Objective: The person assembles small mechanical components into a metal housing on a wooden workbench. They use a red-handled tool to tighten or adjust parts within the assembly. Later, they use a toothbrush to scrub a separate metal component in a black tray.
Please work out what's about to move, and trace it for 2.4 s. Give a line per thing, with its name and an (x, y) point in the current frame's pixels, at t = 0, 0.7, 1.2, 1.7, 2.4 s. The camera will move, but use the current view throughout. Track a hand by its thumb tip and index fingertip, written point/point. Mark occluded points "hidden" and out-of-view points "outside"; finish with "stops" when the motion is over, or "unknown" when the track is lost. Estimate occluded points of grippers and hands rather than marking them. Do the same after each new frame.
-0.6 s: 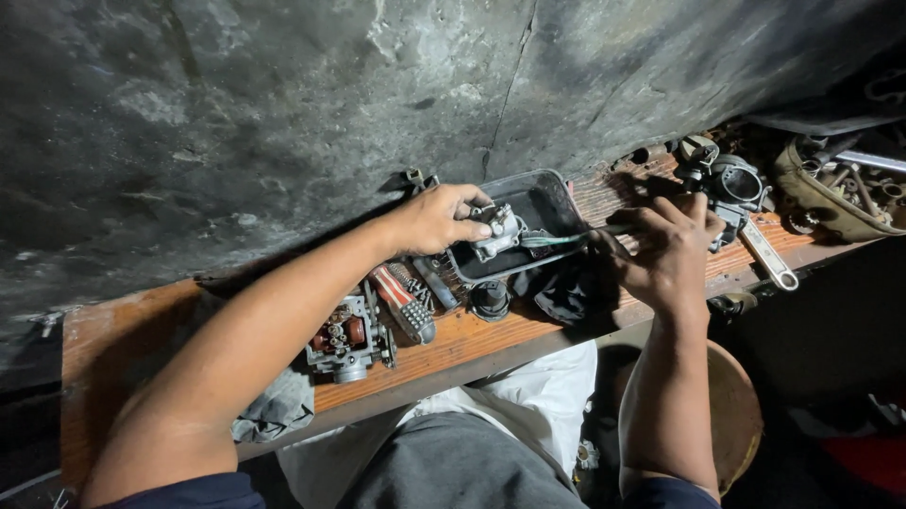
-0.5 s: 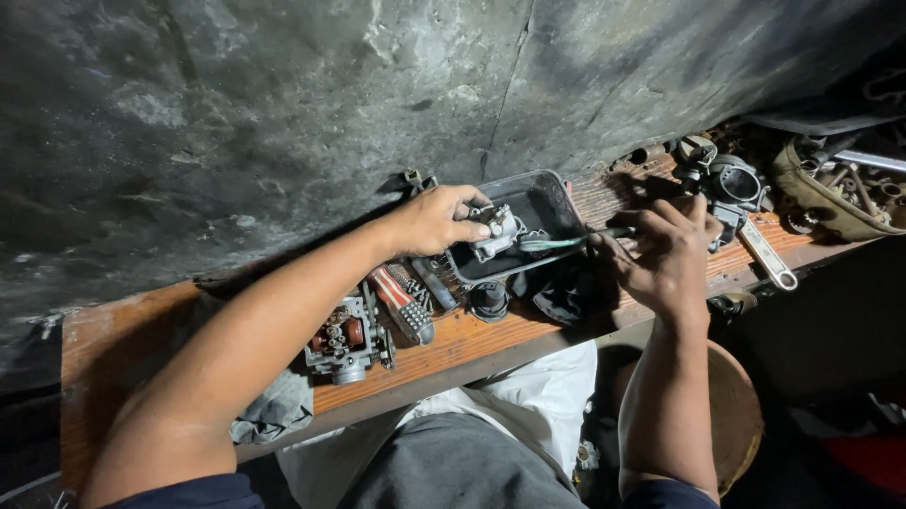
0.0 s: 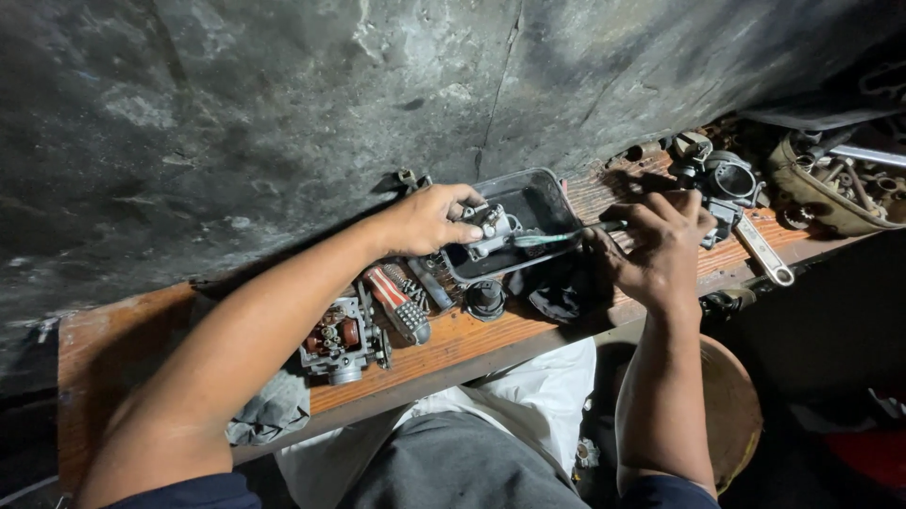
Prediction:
green and white toothbrush: (562, 235) (555, 232) (521, 231) (530, 226) (553, 218)
left hand: (476, 233)/(480, 209) (458, 239)/(471, 207) (465, 254)/(476, 209) (463, 246)/(472, 216) (465, 247)/(474, 219)
right hand: (592, 237)/(609, 223) (594, 247)/(605, 222) (551, 227)/(564, 223) (564, 228)/(573, 220) (581, 221)/(595, 216)

